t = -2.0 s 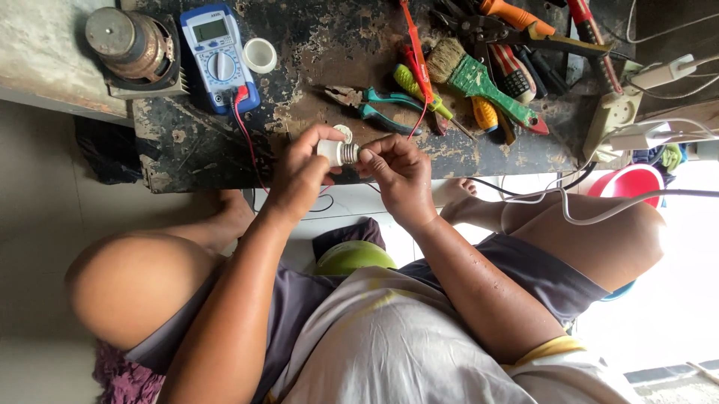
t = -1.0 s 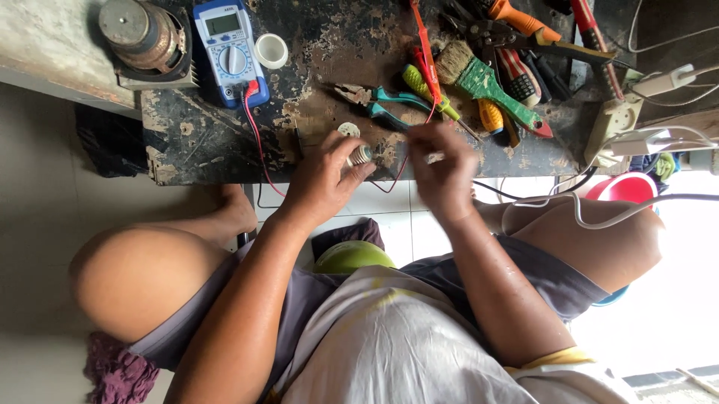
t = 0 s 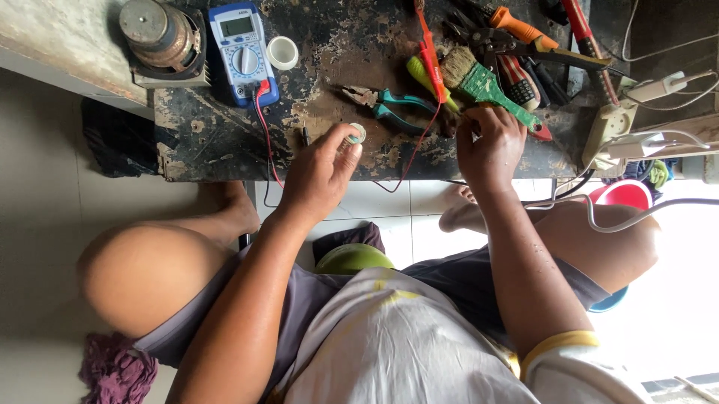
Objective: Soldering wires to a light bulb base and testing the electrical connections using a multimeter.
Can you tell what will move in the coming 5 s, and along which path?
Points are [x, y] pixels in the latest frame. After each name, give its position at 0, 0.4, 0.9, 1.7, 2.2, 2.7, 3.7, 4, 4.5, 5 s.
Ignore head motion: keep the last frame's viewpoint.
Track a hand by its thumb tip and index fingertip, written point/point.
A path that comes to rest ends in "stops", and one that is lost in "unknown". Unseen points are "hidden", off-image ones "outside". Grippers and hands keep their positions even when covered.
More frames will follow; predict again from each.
white light bulb base with metal screw cap: [351, 139] [342, 133] [334, 129] [302, 131] [303, 140] [312, 126] [352, 91] [356, 93] stops
green paintbrush: [485, 88] [482, 87] [480, 85] [502, 31] [477, 51] [479, 59] [479, 59] [479, 59] [461, 67] [422, 62]
left hand: [358, 141]/[361, 134] [351, 138]/[351, 128] [344, 135]/[345, 125] [313, 138]/[314, 131] [314, 146]/[312, 134] [322, 129]/[320, 119] [365, 94]/[359, 83] [372, 93]/[364, 82] stops
right hand: [464, 119]/[465, 118] [530, 112]/[534, 109] [508, 115]/[523, 105] [523, 69]/[533, 55] [502, 90]/[501, 75] [410, 120]/[421, 99] [555, 61]/[536, 67] [504, 80]/[501, 78] [469, 101]/[495, 81] [427, 118]/[438, 80]

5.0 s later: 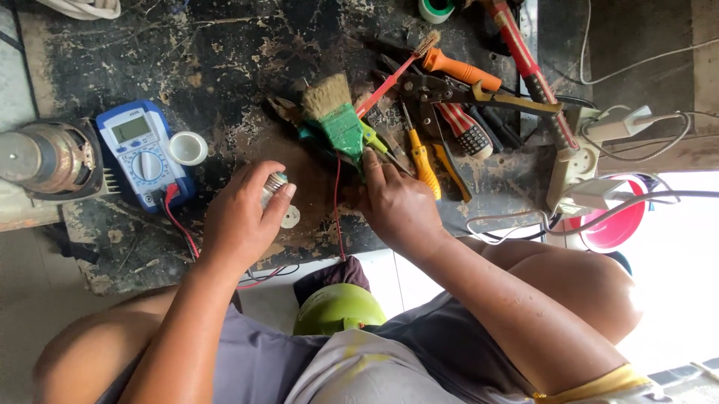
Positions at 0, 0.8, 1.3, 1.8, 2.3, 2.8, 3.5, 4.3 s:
white light bulb base with metal screw cap: [273, 185] [272, 186] [271, 186] [268, 187] [268, 189] [265, 193] [266, 203] [250, 214]
green paintbrush: [345, 132] [360, 74] stops
metal snips with black and yellow handles: [474, 95] [473, 94] [480, 72] [469, 70] [489, 72] stops
left hand: [290, 184]/[281, 168] [287, 189]/[279, 171] [286, 189]/[278, 172] [283, 190]/[274, 172] [281, 194]/[274, 175] [276, 196]/[269, 181] [278, 205]/[270, 191] [262, 219]/[251, 209]
right hand: [361, 189]/[366, 148] [498, 103]/[501, 96] [518, 89]/[514, 76] [508, 103]/[495, 80] [396, 113]/[416, 121] [413, 106]/[420, 111] [398, 96]/[424, 100] [417, 103]/[432, 120]

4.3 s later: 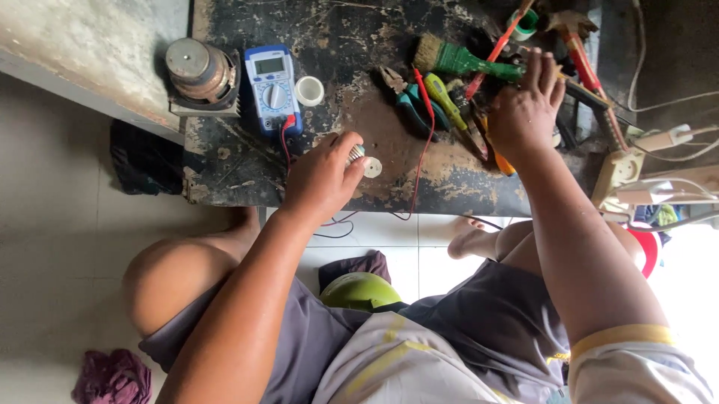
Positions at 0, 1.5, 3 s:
white light bulb base with metal screw cap: [354, 154] [359, 164] [373, 131]
left hand: [363, 160]/[356, 150] [368, 166]/[361, 156] [380, 135]/[378, 121]
right hand: [492, 103]/[502, 120] [486, 110]/[482, 108] [469, 125]/[474, 121]

